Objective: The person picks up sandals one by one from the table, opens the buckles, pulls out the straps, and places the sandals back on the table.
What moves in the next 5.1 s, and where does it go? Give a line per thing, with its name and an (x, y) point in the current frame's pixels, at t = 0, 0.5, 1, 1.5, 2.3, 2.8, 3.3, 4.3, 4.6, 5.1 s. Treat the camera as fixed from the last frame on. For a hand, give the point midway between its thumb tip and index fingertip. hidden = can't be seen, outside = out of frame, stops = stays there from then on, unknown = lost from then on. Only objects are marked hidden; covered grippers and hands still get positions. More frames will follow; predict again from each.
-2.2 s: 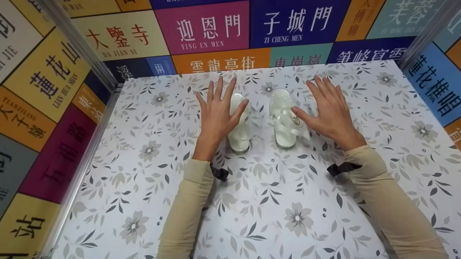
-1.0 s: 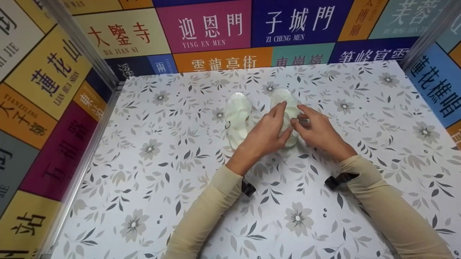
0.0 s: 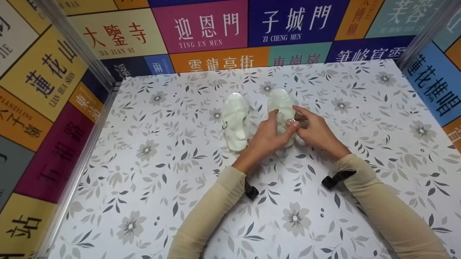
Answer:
pale green jelly sandal: (282, 117) (278, 121) (274, 125) (270, 135) (269, 138) stops
left hand: (291, 112) (291, 116) (287, 124) (285, 135) (285, 142) stops
right hand: (294, 111) (290, 114) (285, 120) (283, 134) (283, 141) (292, 143) stops

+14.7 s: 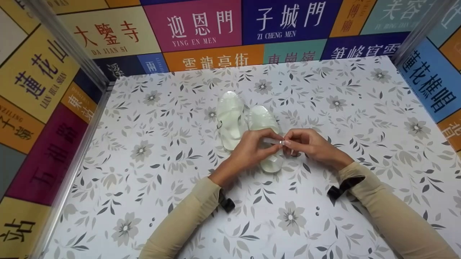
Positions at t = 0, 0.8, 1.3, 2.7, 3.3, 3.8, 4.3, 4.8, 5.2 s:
left hand: (286, 141) (287, 141) (287, 140) (287, 140) (283, 139) (282, 138) (284, 137) (283, 135) (279, 125)

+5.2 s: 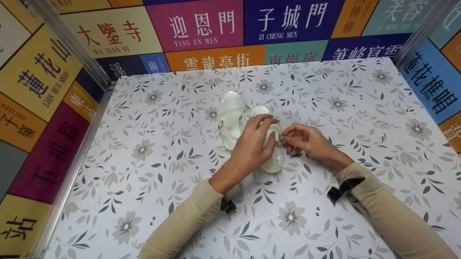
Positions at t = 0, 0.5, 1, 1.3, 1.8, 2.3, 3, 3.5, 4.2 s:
pale green jelly sandal: (267, 138) (267, 138) (267, 138) (267, 138) (268, 138) (272, 127) (283, 114) stops
left hand: (280, 125) (281, 134) (279, 137) (277, 137) (273, 131) (277, 128) (285, 117) (286, 117) (288, 115)
right hand: (287, 135) (293, 126) (288, 130) (287, 130) (287, 130) (290, 124) (300, 112) stops

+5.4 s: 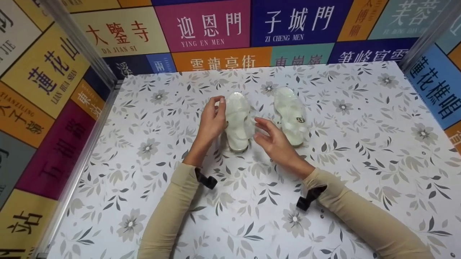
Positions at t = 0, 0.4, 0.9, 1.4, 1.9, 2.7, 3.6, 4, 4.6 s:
pale green jelly sandal: (238, 122) (237, 122) (238, 122) (245, 120) (259, 131) (265, 142) stops
left hand: (229, 95) (228, 102) (229, 102) (238, 102) (253, 111) (259, 126) (255, 147) (257, 147) (261, 147)
right hand: (259, 124) (246, 120) (246, 121) (254, 121) (268, 134) (278, 142) (258, 143) (262, 147) (264, 147)

